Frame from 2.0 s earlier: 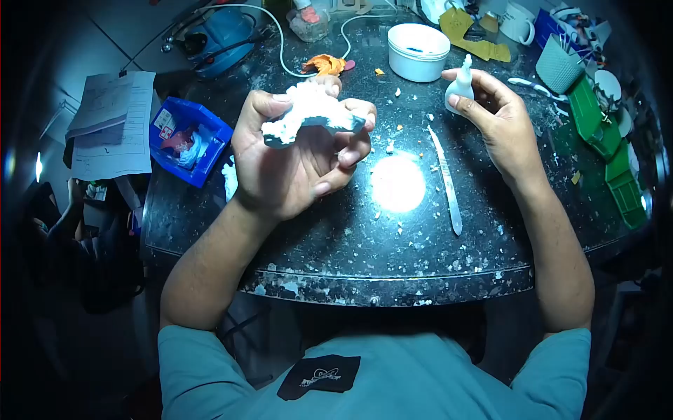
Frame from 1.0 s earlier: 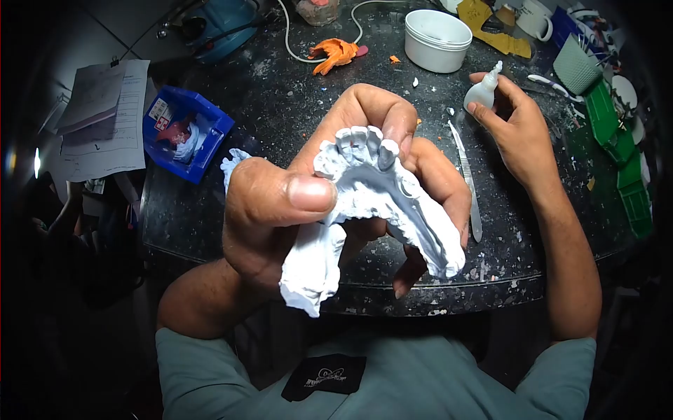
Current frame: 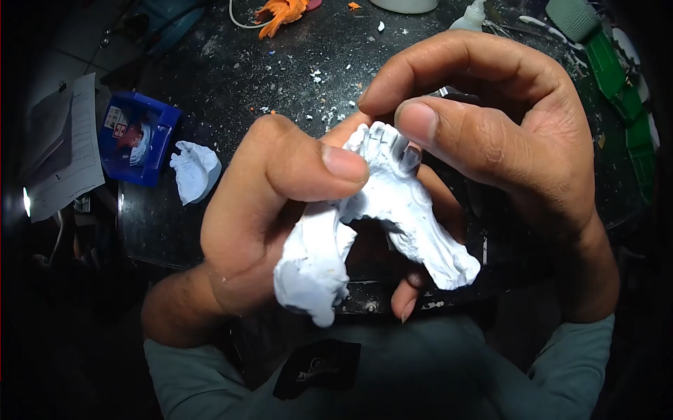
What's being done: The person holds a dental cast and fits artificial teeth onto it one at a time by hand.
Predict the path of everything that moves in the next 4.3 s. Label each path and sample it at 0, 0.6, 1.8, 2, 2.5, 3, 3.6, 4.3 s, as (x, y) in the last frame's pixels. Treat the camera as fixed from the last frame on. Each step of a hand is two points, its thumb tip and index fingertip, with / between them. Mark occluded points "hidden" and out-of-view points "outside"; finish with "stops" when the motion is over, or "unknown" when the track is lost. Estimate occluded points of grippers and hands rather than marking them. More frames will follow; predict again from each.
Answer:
white plaster dental cast: (376, 194) (386, 202) (390, 209) (390, 211) (395, 214) (392, 214) (386, 206) (395, 216)
small white artificial tooth: (377, 130) (384, 141) (388, 145) (389, 146) (388, 148) (386, 149) (378, 141) (389, 152)
left hand: (336, 226)/(346, 159) (363, 202)/(364, 164) (341, 161)/(372, 147) (342, 158)/(378, 146) (336, 147)/(384, 144) (321, 135)/(388, 141) (311, 111)/(390, 127) (301, 102)/(400, 127)
right hand: (422, 127)/(385, 113) (428, 152)/(395, 132) (421, 170)/(401, 142) (422, 163)/(402, 137) (430, 159)/(406, 132) (431, 165)/(401, 134) (428, 166)/(393, 133) (434, 166)/(392, 125)

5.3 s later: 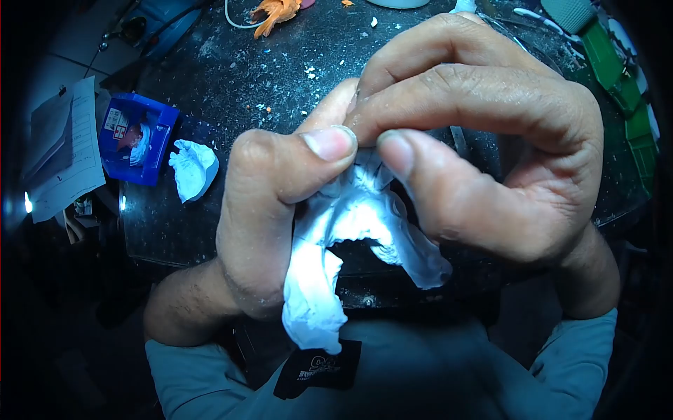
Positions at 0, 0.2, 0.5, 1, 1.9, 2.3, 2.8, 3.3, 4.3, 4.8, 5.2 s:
white plaster dental cast: (357, 210) (353, 210) (350, 209) (336, 170) (262, 122) (254, 127) (273, 192) (291, 106) (360, 67) (358, 70) (355, 70)
small white artificial tooth: hidden hidden hidden (380, 18) (372, 62) (369, 71) (399, 97) (430, 58) (416, 66) (418, 63) (409, 64)
left hand: (288, 104)/(399, 122) (277, 103)/(393, 118) (257, 106)/(380, 116) (250, 64)/(389, 93) (355, 89)/(342, 46) (345, 109)/(330, 65) (362, 123)/(379, 97) (382, 146)/outside (376, 140)/(332, 4) (369, 134)/(323, 10) (358, 130)/(324, 14)
right hand: (405, 145)/(351, 94) (405, 144)/(351, 93) (408, 146)/(352, 93) (469, 59)/(393, 22) (433, 98)/(414, 52) (436, 56)/(424, 43) (446, 84)/(412, 89) (474, 55)/(437, 55) (457, 82)/(445, 48) (451, 76)/(436, 45) (430, 80)/(425, 52)

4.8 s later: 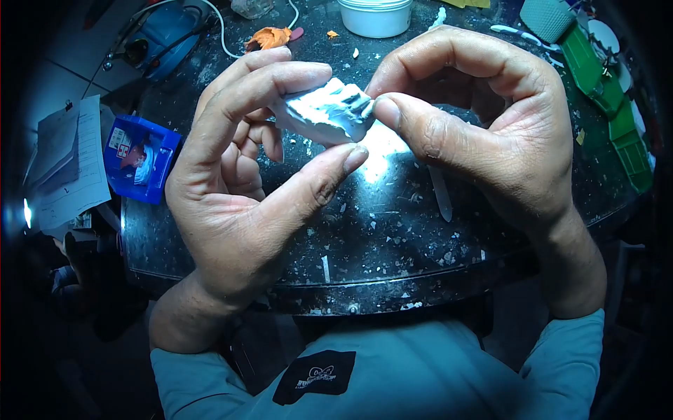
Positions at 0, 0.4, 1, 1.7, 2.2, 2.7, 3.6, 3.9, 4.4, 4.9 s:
white plaster dental cast: (328, 112) (326, 112) (325, 112) (337, 123) (330, 115) (280, 128) (271, 111) (251, 105) (253, 100) (224, 88)
small white artificial tooth: (369, 107) (368, 105) (367, 103) (378, 119) hidden hidden hidden hidden hidden hidden
left hand: (339, 163)/(299, 64) (331, 159)/(300, 67) (320, 159)/(295, 74) (332, 169)/(313, 84) (342, 166)/(305, 74) (215, 117)/(336, 83) (206, 71)/(327, 61) (187, 63)/(317, 65) (221, 89)/(300, 80) (215, 96)/(251, 49)
right hand: (394, 116)/(385, 89) (384, 117)/(381, 93) (387, 117)/(380, 93) (396, 135)/(378, 81) (383, 167)/(365, 74) (360, 211)/(326, 114) (393, 116)/(381, 77) (387, 91)/(368, 81) (392, 96)/(359, 8) unknown

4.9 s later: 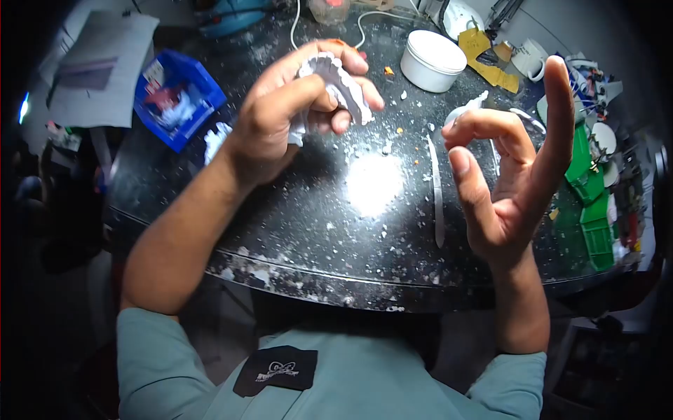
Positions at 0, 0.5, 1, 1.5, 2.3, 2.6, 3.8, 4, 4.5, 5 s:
white plaster dental cast: (331, 84) (310, 83) (319, 85) (335, 77) (328, 72) (309, 63) (292, 104) (279, 101) (273, 102) (307, 98)
small white artificial tooth: hidden hidden hidden hidden hidden (405, 156) (383, 148) (386, 150) (386, 150) (377, 171)
left hand: (329, 87)/(360, 65) (286, 54)/(344, 63) (297, 57)/(362, 72) (310, 41)/(377, 65) (290, 31)/(371, 62) (289, 50)/(338, 49) (315, 61)/(337, 54) (297, 51)/(321, 43) (294, 59)/(331, 49) (275, 57)/(355, 56)
right hand: (458, 155)/(547, 50) (402, 207)/(373, 152) (409, 194)/(397, 167) (412, 189)/(404, 166) (433, 172)/(417, 133) (483, 118)/(482, 120) (396, 155)/(394, 141) (410, 156)/(408, 144) (400, 158)/(394, 140) (394, 174)/(393, 164)

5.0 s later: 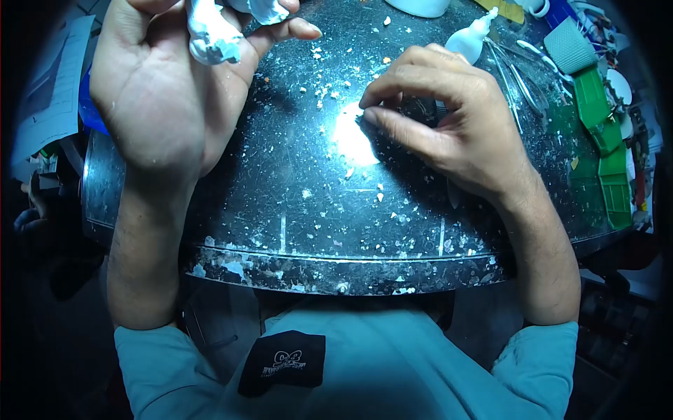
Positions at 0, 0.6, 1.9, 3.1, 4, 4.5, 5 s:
white plaster dental cast: (223, 21) outside outside (276, 66) (318, 26) (326, 44) (320, 47)
small white artificial tooth: (361, 112) (360, 124) (373, 90) (382, 44) (433, 175) (438, 161) (427, 171)
left hand: outside (337, 34)/outside (280, 15)/outside (354, 57)/(362, 37) (312, 48)/outside (346, 85)/(342, 0) (343, 89)/(345, 8)
right hand: (384, 115)/(382, 101) (379, 127)/(379, 113) (398, 83)/(381, 82) (435, 60)/(429, 66) (452, 171)/(444, 156) (460, 163)/(451, 148) (447, 174)/(443, 157)

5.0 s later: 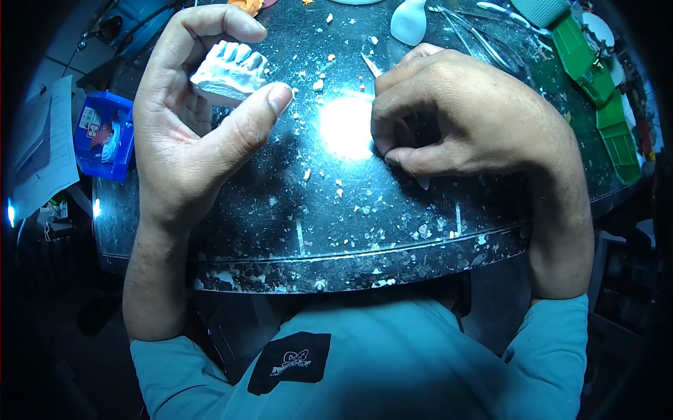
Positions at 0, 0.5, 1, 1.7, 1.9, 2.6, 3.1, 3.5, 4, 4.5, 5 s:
white plaster dental cast: (231, 73) (278, 114) (284, 119) (279, 115) (280, 114) (274, 113) (273, 113) (269, 112) (267, 108) (264, 111) (222, 118)
small white artificial tooth: (384, 157) (336, 87) (329, 98) (319, 97) (319, 95) (314, 95) (311, 98) (305, 92) (312, 80) stops
left hand: (259, 103)/(248, 30) (330, 151)/(306, 56) (320, 149)/(310, 56) (319, 143)/(301, 44) (317, 141)/(299, 46) (312, 144)/(289, 43) (313, 140)/(288, 39) (308, 140)/(285, 36) (317, 131)/(288, 32) (315, 130)/(288, 33) (289, 116)/(271, 56)
right hand: (407, 156)/(398, 141) (378, 99)/(338, 53) (342, 95)/(338, 103) (332, 90)/(326, 81) (336, 97)/(322, 80) (335, 100)/(324, 71) (338, 97)/(323, 35) (377, 73)/outside (352, 69)/(306, 3) (350, 65)/(304, 1) (345, 77)/(310, 18)

